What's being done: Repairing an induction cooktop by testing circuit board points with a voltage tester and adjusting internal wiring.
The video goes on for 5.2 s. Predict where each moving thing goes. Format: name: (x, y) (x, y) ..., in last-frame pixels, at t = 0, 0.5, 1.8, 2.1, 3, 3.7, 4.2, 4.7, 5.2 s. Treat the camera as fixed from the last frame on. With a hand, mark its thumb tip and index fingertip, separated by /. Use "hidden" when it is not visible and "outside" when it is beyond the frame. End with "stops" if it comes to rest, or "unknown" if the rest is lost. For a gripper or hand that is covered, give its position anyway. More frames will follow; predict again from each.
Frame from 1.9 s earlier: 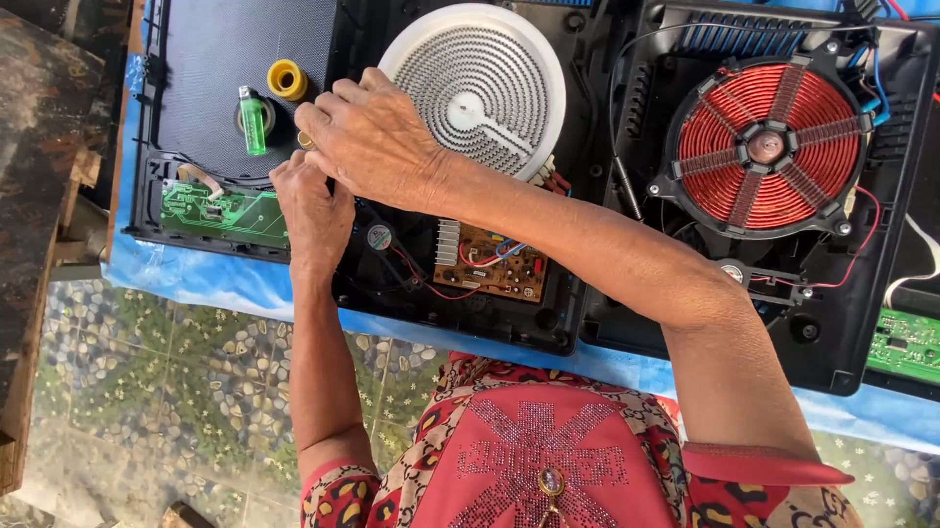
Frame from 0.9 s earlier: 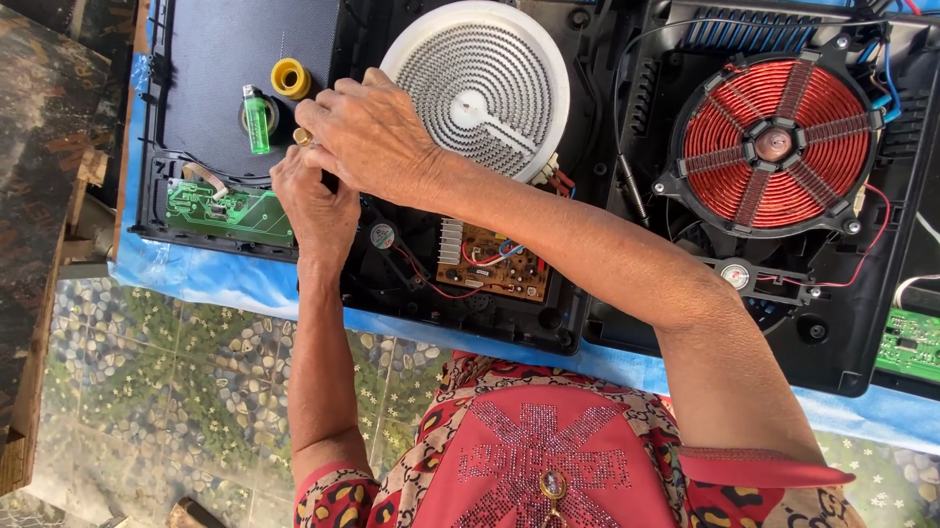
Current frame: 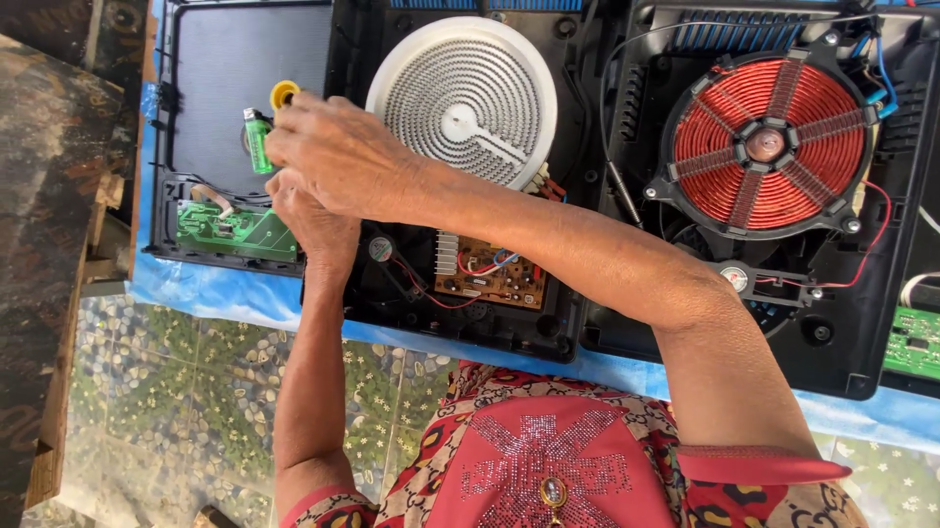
clear voltage tester screwdriver with brass cap: hidden hidden hidden hidden (275, 151) hidden hidden hidden (453, 149)
left hand: (347, 159)/(344, 183) (341, 173)/(338, 177) (326, 172)/(329, 194) (337, 171)/(331, 187) (348, 178)/(343, 188) (362, 159)/(354, 161) (364, 160)/(345, 147) (242, 139)/(253, 155) (220, 157)/(226, 156)
right hand: (282, 162)/(285, 163) (303, 159)/(268, 154) (286, 150)/(268, 147) (290, 153)/(279, 152) (302, 142)/(288, 143) (316, 142)/(305, 151) (274, 146)/(258, 145) (343, 98)/(324, 120) (439, 133)/(429, 128)

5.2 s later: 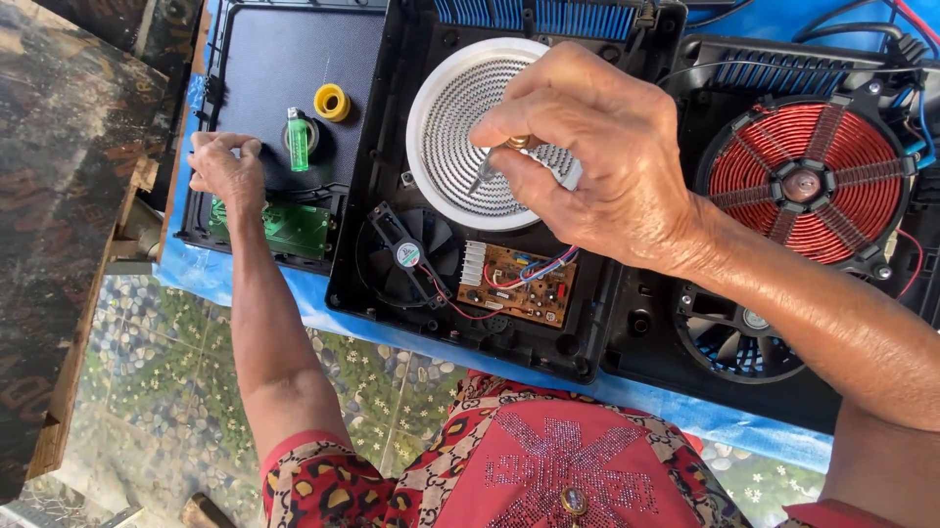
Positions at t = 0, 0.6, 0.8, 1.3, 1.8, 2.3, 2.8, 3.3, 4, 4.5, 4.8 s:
clear voltage tester screwdriver with brass cap: (502, 158) (535, 157) (589, 188) (605, 214) (616, 230) (601, 231) (592, 221) (592, 219) (549, 229) (546, 233) (556, 215)
left hand: (251, 146)/(257, 145) (232, 102)/(243, 80) (467, 181)/(466, 157) (567, 221)/(599, 225) (552, 254)/(547, 247) (563, 300)/(552, 291) (565, 303)/(551, 287) (562, 302)/(549, 288) (562, 305)/(550, 288) (561, 237)/(558, 217) (554, 225)/(554, 230)
right hand: (489, 141)/(483, 136) (527, 151)/(532, 120) (561, 195)/(569, 171) (579, 218)/(584, 185) (602, 246)/(598, 208) (580, 233)/(582, 212) (571, 225)/(571, 206) (574, 222)/(572, 201) (531, 232)/(554, 226) (549, 229)/(548, 214) (544, 236)/(554, 186)

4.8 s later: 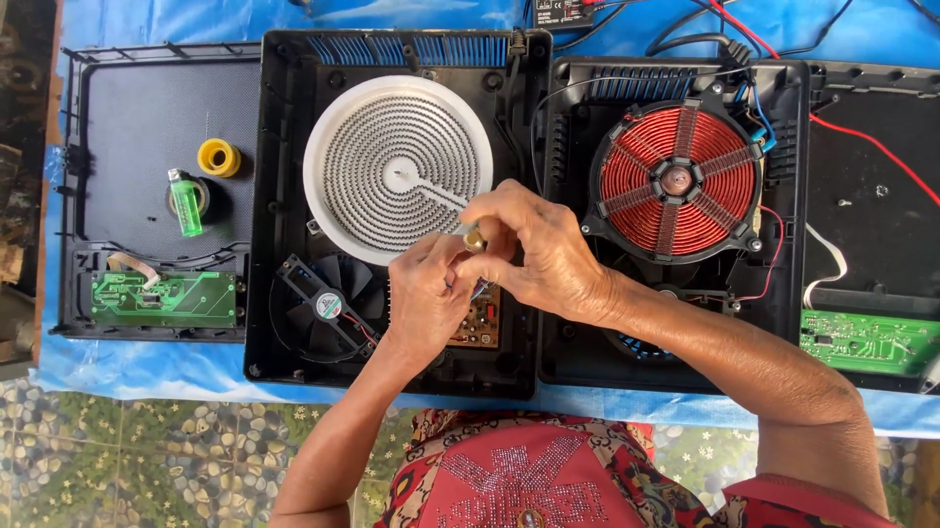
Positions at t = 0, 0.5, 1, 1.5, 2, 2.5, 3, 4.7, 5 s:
clear voltage tester screwdriver with brass cap: (468, 246) (462, 262) (452, 262) (456, 251) (453, 258) hidden hidden (699, 206) (693, 216)
left hand: (472, 253)/(473, 257) (476, 254)/(468, 268) (465, 254)/(459, 264) (468, 247)/(461, 261) (471, 238)/(458, 256) (476, 249)/(484, 239) (487, 239)/(500, 235) (87, 199)/(87, 203) (100, 224)/(101, 221)
right hand: (461, 268)/(460, 219) (451, 264)/(432, 247) (450, 264)/(422, 248) (446, 258)/(426, 225) (454, 248)/(437, 225) (481, 259)/(443, 260) (478, 273)/(453, 275) (735, 229)/(730, 216) unknown

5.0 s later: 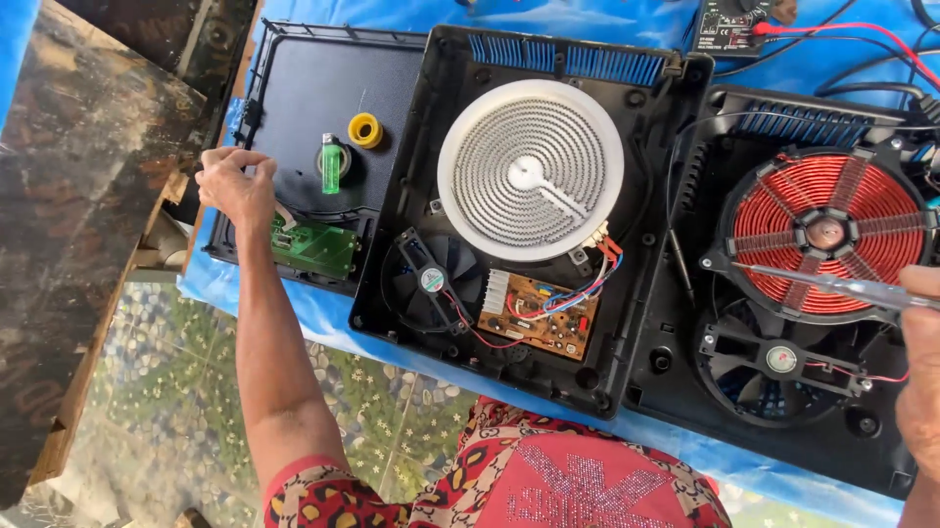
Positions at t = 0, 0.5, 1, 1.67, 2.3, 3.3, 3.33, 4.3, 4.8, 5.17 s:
clear voltage tester screwdriver with brass cap: (847, 269) (835, 294) (731, 284) (634, 300) (771, 250) (753, 248) (748, 249) (630, 254) (676, 245) (676, 245)
left hand: (266, 162)/(267, 159) (262, 162)/(272, 161) (354, 147)/(348, 126) (609, 297)/(614, 258) (625, 309)/(588, 268) (590, 287)/(573, 288) (590, 290)/(574, 289) (583, 303)/(586, 301) (596, 312)/(588, 288) (611, 321)/(598, 286)

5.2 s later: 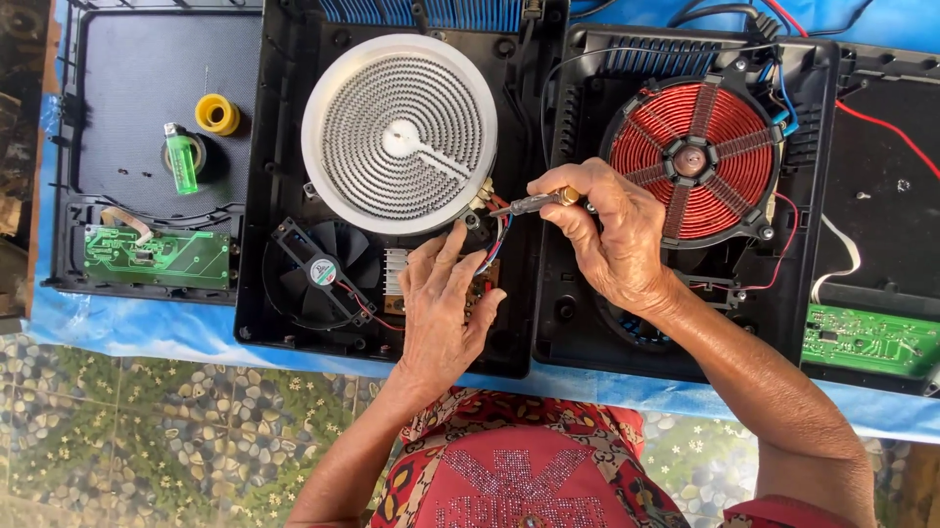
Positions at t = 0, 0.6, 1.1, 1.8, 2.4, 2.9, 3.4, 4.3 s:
clear voltage tester screwdriver with brass cap: (536, 202) (528, 222) (569, 264) (518, 293) (407, 287) (515, 273) (518, 269) hidden
left hand: (500, 289)/(483, 256) (494, 288)/(478, 255) (455, 278)/(446, 271) (440, 299)/(443, 290) (424, 277)/(407, 282) (506, 285)/(500, 268) (502, 258)/(488, 265) (495, 262)/(484, 275)
right hand: (539, 202)/(538, 182) (530, 228)/(529, 203) (590, 271)/(591, 242) (511, 305)/(511, 280) (404, 298)/(393, 269) (497, 283)/(490, 251) (504, 279)/(490, 248) (503, 274)/(485, 250)

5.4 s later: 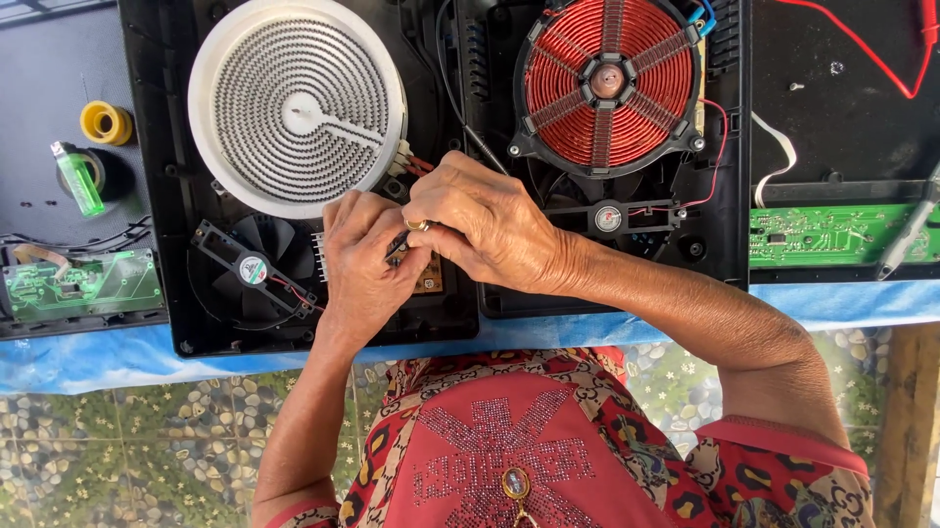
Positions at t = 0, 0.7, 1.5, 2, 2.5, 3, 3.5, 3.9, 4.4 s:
clear voltage tester screwdriver with brass cap: (410, 235) (399, 235) (392, 253) (391, 241) (393, 235) (418, 230) (446, 231) (461, 228) (576, 181)
left hand: (421, 223)/(414, 227) (410, 222)/(399, 246) (437, 254)/(422, 238) (428, 231)/(408, 232) (416, 214)/(400, 235) (408, 230)/(406, 238) (416, 229)/(426, 234) (433, 212)/(450, 198) (263, 181)/(264, 188)
right hand: (411, 227)/(403, 213) (385, 230)/(393, 215) (380, 243)/(378, 224) (385, 228)/(358, 214) (391, 233)/(372, 210) (402, 230)/(374, 203) (436, 227)/(416, 222) (455, 229)/(444, 218) (598, 174)/(638, 117)

